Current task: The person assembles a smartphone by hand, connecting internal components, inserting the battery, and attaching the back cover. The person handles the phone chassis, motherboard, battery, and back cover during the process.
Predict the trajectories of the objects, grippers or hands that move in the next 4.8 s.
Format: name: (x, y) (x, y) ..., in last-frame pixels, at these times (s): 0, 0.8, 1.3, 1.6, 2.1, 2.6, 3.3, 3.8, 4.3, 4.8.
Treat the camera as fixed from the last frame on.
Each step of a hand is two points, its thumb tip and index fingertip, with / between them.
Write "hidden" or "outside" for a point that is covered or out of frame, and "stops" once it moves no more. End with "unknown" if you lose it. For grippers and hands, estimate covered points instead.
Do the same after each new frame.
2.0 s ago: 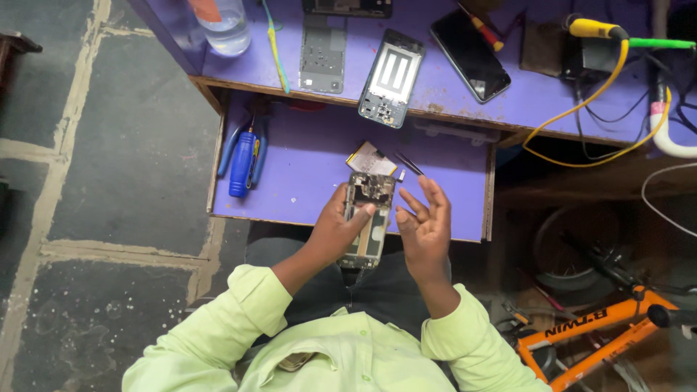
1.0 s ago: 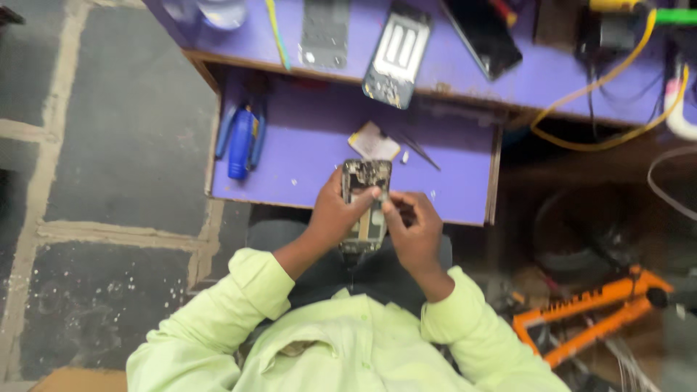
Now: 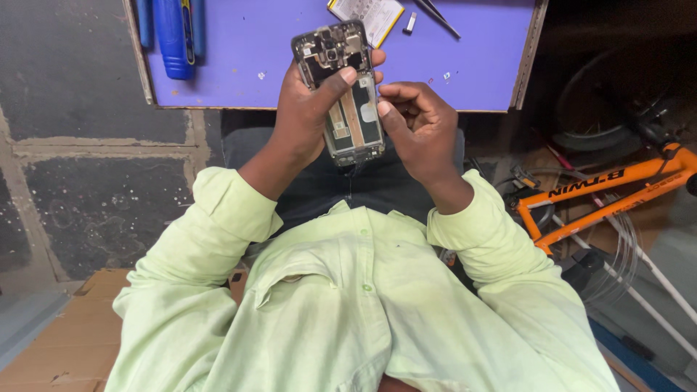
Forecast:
opened smartphone chassis: (342, 94) (342, 96) (352, 109) (345, 101) (345, 101) (354, 110) (362, 118) stops
left hand: (351, 73)/(355, 44) (352, 74)/(356, 45) (365, 89)/(369, 62) (356, 77)/(358, 50) (355, 78)/(357, 49) (368, 92)/(367, 64) (379, 105)/(371, 77) (379, 105)/(369, 77) (377, 108)/(370, 79) (378, 111)/(371, 82)
right hand: (383, 106)/(384, 89) (382, 112)/(381, 94) (390, 105)/(400, 92) (385, 114)/(393, 89) (383, 117)/(393, 88) (390, 109)/(408, 77) (393, 101)/(405, 70) (396, 100)/(406, 68) (394, 102)/(407, 70) (402, 98)/(409, 71)

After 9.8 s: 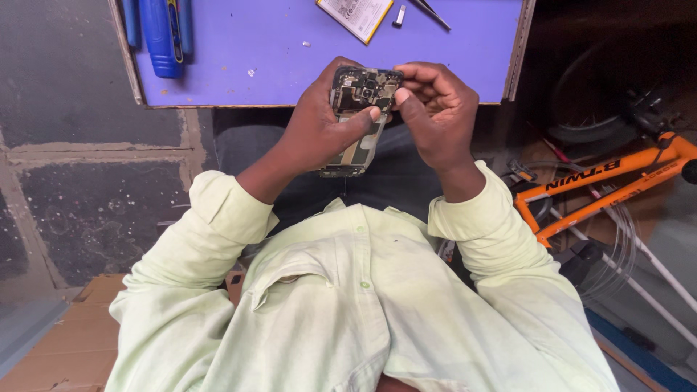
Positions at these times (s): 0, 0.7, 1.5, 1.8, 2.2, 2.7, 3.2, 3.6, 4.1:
opened smartphone chassis: (357, 120) (359, 120) (359, 120) (359, 120) (352, 111) (336, 75) (315, 56) (327, 43) (335, 23)
white and yellow phone battery: (355, 14) (355, 14) (355, 14) (355, 14) (355, 14) (355, 14) (353, 13) (408, 25) (325, 84)
left hand: (375, 114)/(368, 85) (377, 116)/(370, 87) (378, 116)/(368, 86) (378, 116)/(369, 86) (367, 95)/(358, 65) (323, 51)/(348, 28) (315, 60)/(306, 6) (306, 51)/(310, 8) (320, 56)/(323, 7)
right hand: (401, 91)/(402, 71) (403, 88)/(402, 76) (405, 89)/(402, 75) (405, 89)/(403, 75) (400, 86)/(402, 55) (356, 116)/(353, 108) (365, 29)/outside (440, 36)/(438, 29) (368, 76)/(362, 72)

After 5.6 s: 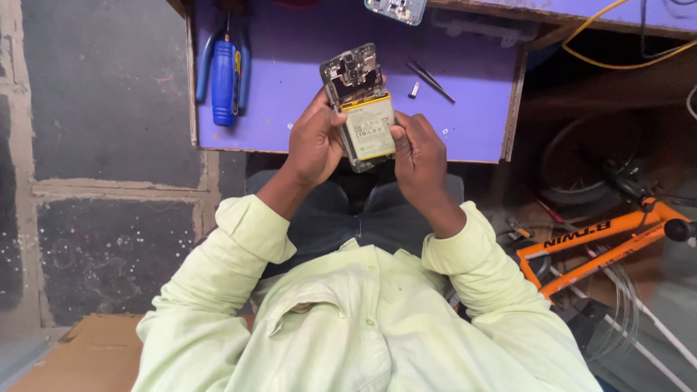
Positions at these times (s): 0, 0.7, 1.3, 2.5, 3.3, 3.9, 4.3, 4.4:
opened smartphone chassis: (358, 96) (353, 105) (351, 108) (344, 119) (344, 118) (342, 123) (363, 128) (360, 136)
white and yellow phone battery: (369, 128) (363, 133) (360, 134) (350, 140) (352, 138) (350, 141) (370, 136) (369, 139)
left hand: (341, 116)/(359, 76) (360, 113)/(364, 79) (358, 111)/(365, 82) (356, 114)/(354, 94) (356, 120)/(357, 94) (357, 120)/(346, 96) (330, 113)/(356, 83) (341, 123)/(361, 81)
right hand: (392, 125)/(389, 110) (379, 131)/(387, 105) (379, 132)/(388, 111) (368, 148)/(378, 135) (373, 144)/(383, 126) (368, 148)/(377, 131) (388, 142)/(377, 136) (385, 146)/(371, 143)

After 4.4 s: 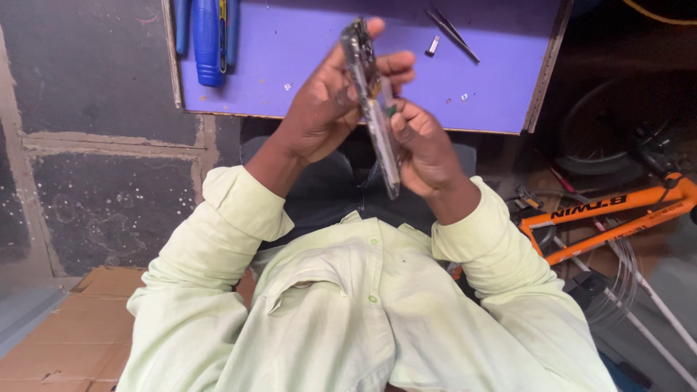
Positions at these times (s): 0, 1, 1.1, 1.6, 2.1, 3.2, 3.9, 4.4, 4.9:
opened smartphone chassis: (371, 103) (356, 93) (358, 94) (369, 100) (370, 105) (370, 100) (372, 103) (368, 109) (362, 115)
black metal tweezers: (453, 35) (477, 36) (471, 45) (397, 102) (398, 105) (401, 102) (402, 106) (399, 113) (396, 121)
left hand: (350, 89)/(375, 35) (342, 61)/(354, 55) (346, 60)/(359, 51) (361, 64)/(380, 57) (365, 68)/(384, 61) (369, 63)/(374, 61) (376, 64)/(380, 64) (371, 67)/(378, 66) (366, 73)/(375, 72)
right hand: (400, 116)/(384, 110) (467, 23)/(468, 16) (464, 54)/(462, 43) (403, 103)/(403, 97) (408, 105)/(404, 98) (410, 97)/(404, 100) (413, 100)/(406, 101) (409, 111)/(400, 102) (406, 111)/(403, 116)

